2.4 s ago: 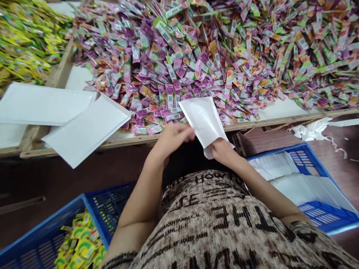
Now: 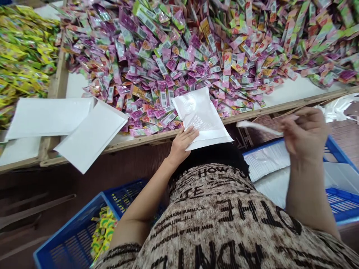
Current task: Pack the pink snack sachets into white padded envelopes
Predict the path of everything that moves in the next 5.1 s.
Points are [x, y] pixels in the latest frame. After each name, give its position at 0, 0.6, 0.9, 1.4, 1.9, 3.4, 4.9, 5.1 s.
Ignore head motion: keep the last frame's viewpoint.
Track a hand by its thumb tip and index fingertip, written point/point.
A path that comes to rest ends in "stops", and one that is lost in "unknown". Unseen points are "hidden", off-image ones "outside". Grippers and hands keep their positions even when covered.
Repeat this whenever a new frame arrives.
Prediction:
white padded envelope: [201, 118] [198, 113] [196, 111] [194, 111] [195, 113] hidden hidden hidden
bunch of pink snack sachets: hidden hidden hidden hidden hidden hidden [185, 86] [197, 96]
left hand: [194, 143]/[200, 133] [192, 136]/[195, 133] [186, 125]/[186, 125] [184, 126]/[184, 129] [184, 126]/[184, 132] unknown
right hand: [274, 124]/[282, 120] [219, 130]/[215, 131] [217, 113]/[221, 122] [216, 114]/[214, 109] [215, 114]/[217, 117] [281, 64]/[279, 70] [222, 93]/[228, 88] [229, 93]/[231, 90]

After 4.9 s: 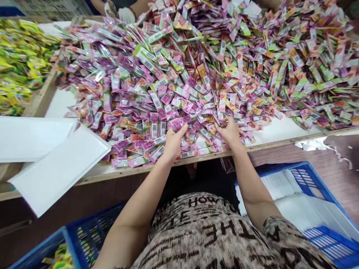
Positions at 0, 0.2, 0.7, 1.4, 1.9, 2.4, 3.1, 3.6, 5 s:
bunch of pink snack sachets: [178, 124] [190, 134] [184, 131] [181, 139] [181, 145] [182, 147] [147, 153] [147, 151] [151, 150]
left hand: [188, 125]/[187, 130] [202, 133]/[201, 132] [200, 132]/[194, 131] [190, 138]/[188, 133] [189, 141]/[188, 135] [193, 146]/[190, 139] [154, 145]/[152, 142] [153, 145]/[153, 141] [154, 144]/[157, 140]
right hand: [215, 128]/[221, 123] [221, 133]/[224, 128] [216, 133]/[221, 128] [220, 139]/[221, 139] [217, 147]/[214, 147] [208, 146]/[212, 140] [222, 147]/[224, 148] [214, 141]/[208, 136] unknown

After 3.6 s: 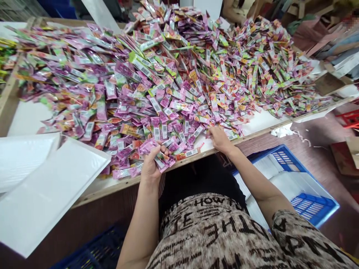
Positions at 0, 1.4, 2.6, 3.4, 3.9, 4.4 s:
bunch of pink snack sachets: [156, 153] [160, 151] [163, 151] [164, 151] [211, 134] [196, 139]
left hand: [162, 146]/[160, 143] [163, 145]/[163, 141] [165, 144]/[163, 141] [169, 146]/[164, 142] [219, 142]/[212, 133] [208, 145]/[197, 130]

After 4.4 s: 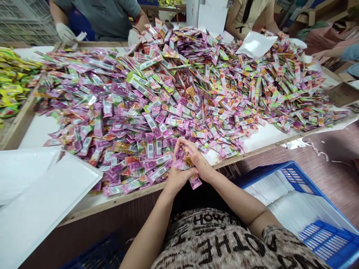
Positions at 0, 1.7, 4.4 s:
bunch of pink snack sachets: [186, 162] [143, 180] [153, 167]
left hand: [199, 168]/[189, 150] [144, 172]/[140, 171] [165, 170]/[162, 159]

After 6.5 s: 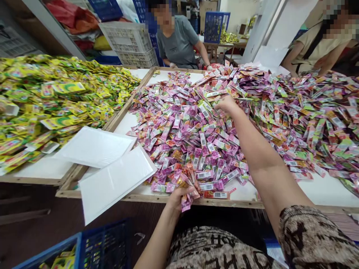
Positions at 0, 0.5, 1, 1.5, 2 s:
bunch of pink snack sachets: [186, 185] [185, 187] [185, 186] [185, 189] [221, 195]
left hand: [194, 189]/[195, 181] [192, 192]/[195, 185] [193, 193]/[195, 185] [192, 193]/[195, 185] [232, 202]/[227, 192]
right hand: [210, 107]/[216, 104] [209, 108]/[214, 103] [207, 105]/[209, 101] [212, 126]/[218, 121] [230, 193]/[222, 167]

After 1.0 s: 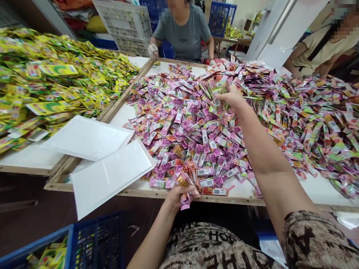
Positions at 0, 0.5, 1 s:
bunch of pink snack sachets: [186, 182] [186, 184] [224, 191]
left hand: [194, 189]/[196, 181] [193, 189]/[196, 180] [234, 198]/[229, 188]
right hand: [211, 101]/[214, 96] [216, 122]/[222, 118] [234, 190]/[225, 164]

